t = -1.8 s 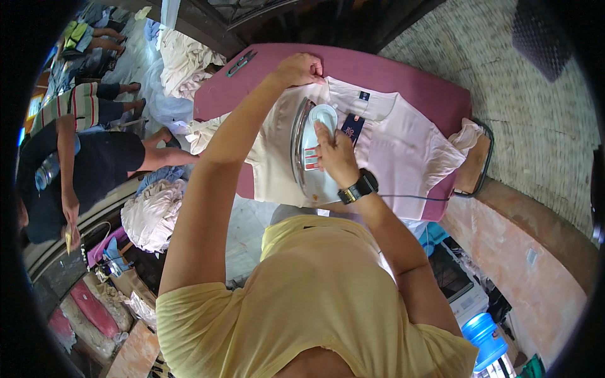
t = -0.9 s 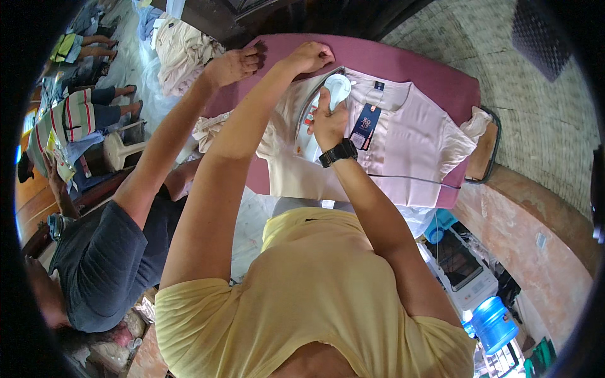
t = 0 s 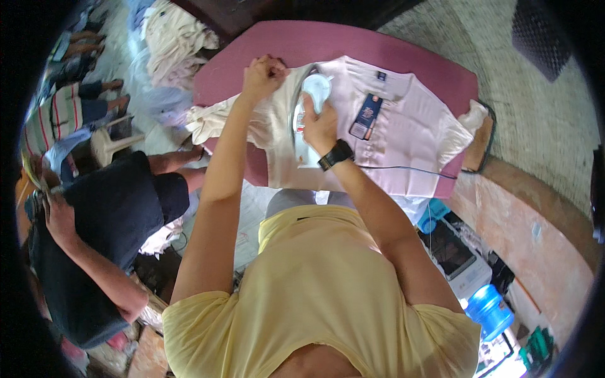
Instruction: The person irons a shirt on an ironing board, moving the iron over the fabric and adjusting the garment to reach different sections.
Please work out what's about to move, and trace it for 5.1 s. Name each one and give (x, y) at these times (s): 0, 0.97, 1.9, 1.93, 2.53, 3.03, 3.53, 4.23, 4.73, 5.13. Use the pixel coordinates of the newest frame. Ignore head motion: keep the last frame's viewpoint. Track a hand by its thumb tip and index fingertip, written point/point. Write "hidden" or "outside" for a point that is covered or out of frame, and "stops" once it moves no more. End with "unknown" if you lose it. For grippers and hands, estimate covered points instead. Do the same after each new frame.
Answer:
white and light blue iron: (310, 115) (402, 154) (409, 157) (414, 169) (421, 181) (433, 197) (471, 166) (473, 138) (472, 138) (478, 147)
pale pink shirt with tag: (350, 132) (347, 139) (358, 142) (358, 142) (359, 135) (361, 140) (377, 134) (357, 129) (351, 119) (355, 120)
left hand: (286, 73)/(282, 71) (407, 78)/(406, 71) (431, 102)/(431, 94) (431, 104)/(431, 94) (431, 102)/(431, 94) (438, 108)/(441, 101) (422, 181)/(436, 178) (286, 185)/(275, 180) (278, 165)/(258, 160) (280, 178)/(266, 169)
right hand: (304, 94)/(311, 103) (406, 149)/(410, 152) (416, 151)/(419, 156) (421, 160)/(422, 164) (425, 183)/(426, 191) (450, 200)/(443, 202) (486, 151)/(488, 159) (487, 123)/(487, 127) (484, 126)/(495, 131) (427, 178)/(434, 173)

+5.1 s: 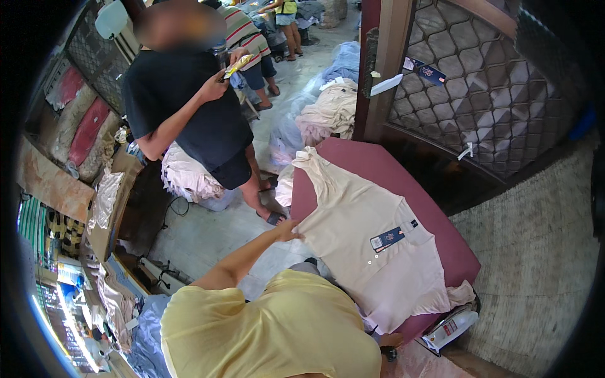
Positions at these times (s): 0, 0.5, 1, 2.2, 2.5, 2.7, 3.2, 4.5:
pale pink shirt with tag: (376, 250) (366, 247) (368, 246) (359, 253) (353, 260) (357, 257) (357, 248) (357, 236)
left hand: (302, 237)/(300, 226) (297, 247)/(302, 238) (302, 237)/(304, 241) (335, 194)/(340, 186) (312, 192)/(315, 186) (288, 186)/(288, 182) (317, 206)/(318, 189) (357, 190)/(361, 182)
right hand: (391, 333)/(399, 334) (395, 325)/(394, 328) (385, 331)/(383, 333) (426, 285)/(433, 281) (428, 301)/(434, 297) (444, 277)/(450, 276) (433, 257)/(447, 254) (445, 259)/(457, 261)

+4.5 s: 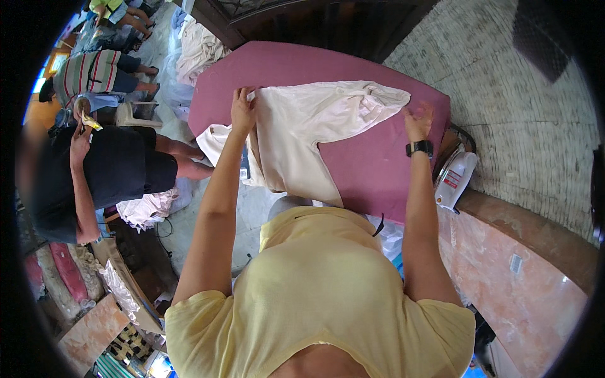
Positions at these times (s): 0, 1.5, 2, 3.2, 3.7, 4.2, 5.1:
pale pink shirt with tag: (293, 137) (315, 135) (309, 134) (300, 136) (289, 126) (289, 126) (301, 141)
left hand: (256, 98)/(254, 87) (350, 86)/(348, 77) (328, 83)/(324, 78) (309, 88)/(303, 82) (352, 116)/(356, 101) (372, 120)/(380, 104) (343, 105)/(339, 83)
right hand: (403, 107)/(418, 102) (391, 117)/(398, 122) (385, 115)/(390, 119) (351, 111)/(364, 93) (366, 109)/(372, 94) (394, 114)/(406, 121) (366, 113)/(373, 99)

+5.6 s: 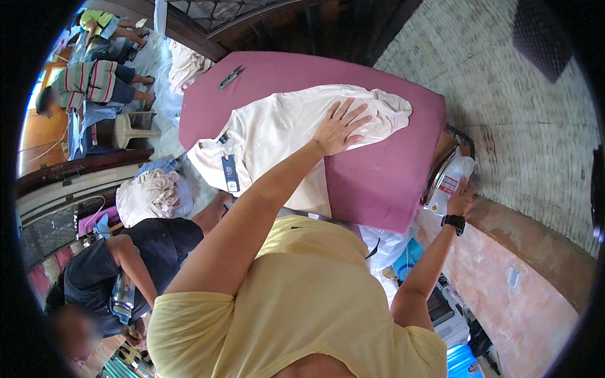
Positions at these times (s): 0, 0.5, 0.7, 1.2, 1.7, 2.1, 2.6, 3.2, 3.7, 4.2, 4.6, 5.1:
white and light blue iron: (450, 183) (431, 171) (350, 141) (330, 113) (292, 99) (298, 115) (339, 143) (296, 119) (336, 131) (341, 127) (363, 129) (364, 144)
pale pink shirt with tag: (288, 137) (291, 147) (287, 149) (288, 148) (286, 153) (283, 157) (289, 151) (288, 155) (290, 148) (293, 146) stops
left hand: (363, 138)/(373, 118) (312, 90)/(314, 84) (281, 95)/(278, 88) (280, 99)/(271, 96) (266, 88)/(263, 87) (263, 84)/(263, 87) (275, 95)/(270, 92) (265, 81)/(269, 82) (281, 94)/(274, 91) stops
right hand: (460, 177)/(467, 184) (434, 157)/(438, 165) (342, 131)/(359, 131) (322, 97)/(345, 103) (279, 95)/(304, 92) (283, 105)/(305, 104) (328, 150)/(344, 137) (284, 104)/(303, 108) (327, 123)/(343, 125) (335, 111)/(353, 121) (367, 112)/(376, 125) (368, 123)/(376, 135)

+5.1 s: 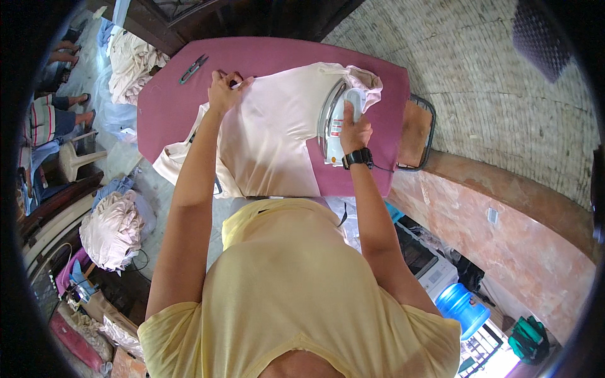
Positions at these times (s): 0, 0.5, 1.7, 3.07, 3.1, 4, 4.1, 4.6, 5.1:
white and light blue iron: (340, 121) (332, 116) (280, 112) (277, 101) (260, 96) (300, 89) (313, 101) (337, 109) (342, 104)
pale pink shirt with tag: (269, 132) (266, 134) (264, 144) (263, 144) (261, 145) (264, 138) (264, 136) stops
left hand: (252, 81)/(239, 83) (246, 82)/(238, 80) (230, 69)/(225, 73) (235, 85)/(232, 79) (232, 82)/(230, 77) (242, 74)/(233, 76) (243, 76)/(232, 77) (244, 76)/(232, 78) (238, 75)/(230, 75)
right hand: (347, 101)/(351, 111) (326, 104)/(340, 107) (279, 109)/(293, 101) (274, 95)/(290, 91) (264, 88)/(283, 86) (300, 77)/(314, 84) (311, 90)/(323, 96) (339, 91)/(346, 102) (340, 87)/(346, 97)

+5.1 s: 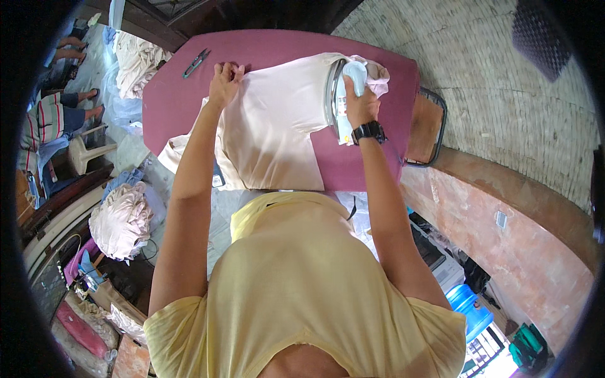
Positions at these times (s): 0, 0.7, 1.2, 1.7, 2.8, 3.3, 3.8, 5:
white and light blue iron: (346, 98) (267, 82) (430, 145) (430, 136) (413, 190) stops
pale pink shirt with tag: (270, 125) (271, 133) (276, 121) (275, 140) (152, 324) (125, 326) (118, 313) (68, 275)
left hand: (242, 68)/(234, 69) (226, 59)/(231, 65) (237, 83)/(233, 78) (226, 115)/(224, 108) (157, 337)/(148, 328) unknown
right hand: (345, 81)/(353, 90) (257, 78)/(282, 78) (434, 121)/(431, 132) (432, 112)/(425, 119) (178, 285)/(171, 286) (172, 265)/(159, 252) (188, 190)/(184, 171) unknown

